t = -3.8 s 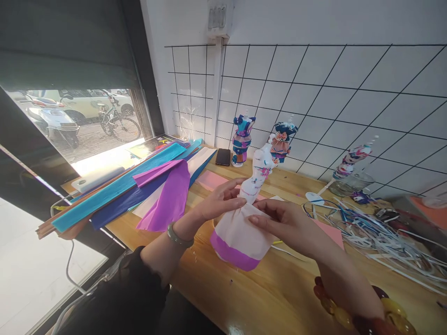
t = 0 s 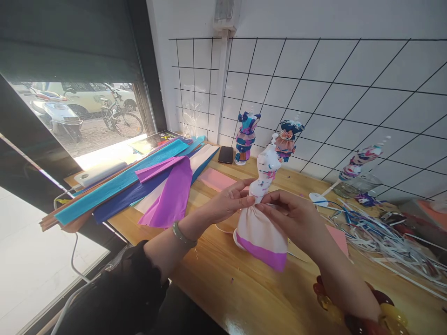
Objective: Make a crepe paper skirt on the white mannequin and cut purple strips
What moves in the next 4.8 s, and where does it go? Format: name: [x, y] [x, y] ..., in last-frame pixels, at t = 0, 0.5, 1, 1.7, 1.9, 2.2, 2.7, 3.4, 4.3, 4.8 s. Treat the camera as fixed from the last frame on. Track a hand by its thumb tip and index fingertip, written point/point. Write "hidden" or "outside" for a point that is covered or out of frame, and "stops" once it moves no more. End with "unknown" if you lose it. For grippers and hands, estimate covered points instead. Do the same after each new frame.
white miniature mannequin on a stand: [261, 186] [260, 186] [261, 188] [266, 185] [266, 185] [265, 186] [265, 185] [255, 174] [244, 167] [259, 181]
pale pink crepe paper skirt with purple trim: [261, 237] [260, 232] [259, 233] [254, 229] [255, 231] [254, 230] [253, 229] [249, 217] [279, 223] [276, 245]
left hand: [255, 199]/[263, 180] [254, 200]/[261, 182] [257, 201]/[264, 184] [259, 198]/[263, 178] [263, 205]/[264, 178] [259, 203]/[263, 180] [259, 202]/[260, 179] [246, 187]/[247, 169] [236, 176]/[240, 167] [250, 194]/[252, 179]
right hand: [258, 205]/[259, 208] [257, 205]/[260, 206] [258, 205]/[260, 208] [259, 201]/[263, 207] [260, 202]/[264, 209] [263, 201]/[262, 210] [260, 204]/[263, 211] [268, 213]/[270, 216] [314, 212]/[307, 207] [273, 211]/[266, 205]

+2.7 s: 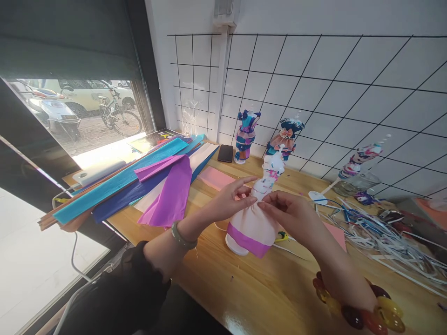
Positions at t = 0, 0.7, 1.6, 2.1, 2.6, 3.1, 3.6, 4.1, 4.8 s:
white miniature mannequin on a stand: [265, 184] [255, 173] [244, 166] [259, 180] [263, 187] [262, 185] stops
pale pink crepe paper skirt with purple trim: [253, 228] [249, 216] [279, 221] [276, 244] [262, 251] [263, 240] [263, 241] [265, 239] [264, 236]
left hand: [259, 201]/[259, 178] [246, 186]/[247, 168] [236, 175]/[239, 165] [250, 193]/[252, 178] [250, 197]/[254, 182] [251, 196]/[254, 183] [253, 195]/[255, 183] [255, 200]/[257, 184] [253, 199]/[255, 181]
right hand: [259, 203]/[262, 210] [268, 212]/[270, 215] [314, 211]/[306, 205] [273, 210]/[266, 203] [260, 205]/[258, 224] [254, 206]/[261, 218] [254, 202]/[260, 215] [256, 200]/[263, 214] [257, 203]/[255, 210]

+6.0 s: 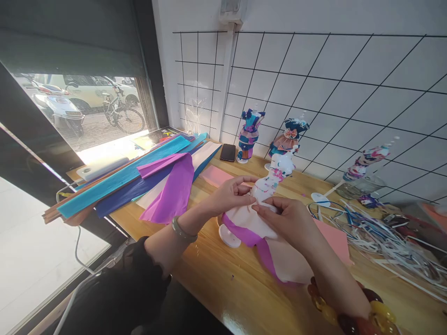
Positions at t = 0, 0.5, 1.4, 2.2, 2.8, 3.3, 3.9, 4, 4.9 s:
white miniature mannequin on a stand: [267, 184] [266, 184] [265, 184] [266, 183] [248, 171] [245, 170] [243, 169] [245, 169] [261, 179]
pale pink crepe paper skirt with purple trim: [267, 235] [266, 237] [267, 236] [269, 236] [264, 209] [246, 196] [267, 210] [256, 197] [262, 225]
left hand: [258, 200]/[261, 183] [257, 199]/[259, 181] [258, 200]/[260, 181] [259, 197]/[260, 182] [248, 180]/[244, 172] [245, 179]/[240, 172] [240, 175]/[239, 170] [242, 176]/[242, 169] [250, 189]/[257, 175]
right hand: [254, 206]/[258, 214] [261, 204]/[260, 215] [259, 202]/[257, 205] [261, 199]/[262, 206] [248, 214]/[257, 189] [249, 211]/[242, 206] [233, 222]/[231, 223] [233, 224]/[233, 216] [263, 204]/[268, 219]

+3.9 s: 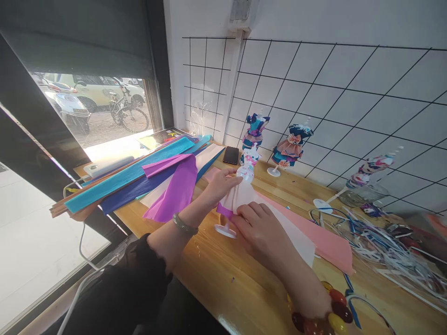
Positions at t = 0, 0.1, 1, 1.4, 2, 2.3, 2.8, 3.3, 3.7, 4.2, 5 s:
white miniature mannequin on a stand: [247, 172] [249, 172] [265, 182] [266, 184] [268, 185] [268, 186] [267, 184] [267, 185] stops
pale pink crepe paper skirt with purple trim: [270, 213] [259, 200] [265, 228] [265, 242] [268, 236] [270, 236] [270, 236] [270, 240] [268, 241] [270, 241] [270, 238]
left hand: [244, 178]/[243, 173] [246, 179]/[246, 172] [254, 191]/[261, 179] [257, 195]/[260, 181] [261, 196]/[264, 182] [263, 197]/[267, 183] [261, 200]/[261, 181] [262, 200]/[262, 181] [262, 201]/[266, 182] [263, 202]/[268, 179] [264, 202]/[271, 181]
right hand: [236, 224]/[234, 225] [236, 226]/[236, 217] [266, 207]/[271, 222] [264, 206]/[266, 219] [263, 201]/[268, 213] [265, 202]/[269, 213] [265, 204]/[264, 210] [264, 207]/[257, 206] [266, 204]/[261, 207] [265, 206]/[259, 204] [267, 204]/[264, 207]

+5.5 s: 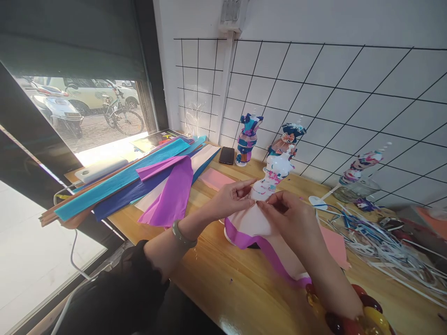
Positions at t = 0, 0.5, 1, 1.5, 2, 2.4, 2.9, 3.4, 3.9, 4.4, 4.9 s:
white miniature mannequin on a stand: [265, 186] [262, 185] [241, 174] [241, 173] [255, 181] [255, 182] [260, 184] stops
pale pink crepe paper skirt with purple trim: [265, 237] [265, 235] [249, 201] [261, 209] [261, 227] [258, 230] [259, 239] [262, 239] [262, 238] [264, 237] [265, 235]
left hand: [259, 203]/[262, 180] [259, 201]/[262, 187] [243, 184]/[243, 183] [241, 182]/[244, 180] [249, 193]/[251, 177] [249, 192]/[254, 180] [254, 196]/[258, 181] [256, 204]/[259, 186] [256, 200]/[254, 179] [256, 200]/[257, 178] [257, 202]/[258, 178]
right hand: [262, 203]/[267, 208] [261, 202]/[266, 202] [243, 214]/[240, 196] [225, 229]/[226, 226] [261, 199]/[254, 198] [259, 204]/[260, 212] [257, 202]/[260, 213] [258, 202]/[262, 212] [259, 204]/[255, 205] [259, 203]/[254, 203] [260, 202]/[261, 204]

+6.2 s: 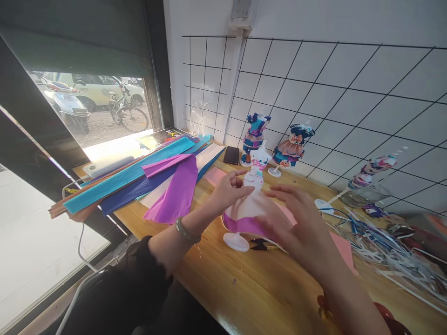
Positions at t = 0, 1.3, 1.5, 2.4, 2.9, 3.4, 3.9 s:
white miniature mannequin on a stand: [254, 177] [268, 187] stops
pale pink crepe paper skirt with purple trim: [257, 213] [266, 245] [267, 245] [270, 245] [270, 245] stops
left hand: [256, 188]/[249, 172] [262, 201]/[264, 183] [263, 201]/[266, 183] [264, 200]/[265, 181] [263, 199]/[265, 179] [266, 199]/[270, 183] [267, 205]/[270, 183]
right hand: [260, 215]/[264, 195] [273, 202]/[267, 219] [270, 206]/[270, 223] [267, 206]/[267, 217] [267, 205]/[265, 214] [267, 204]/[267, 214] [268, 203]/[272, 219]

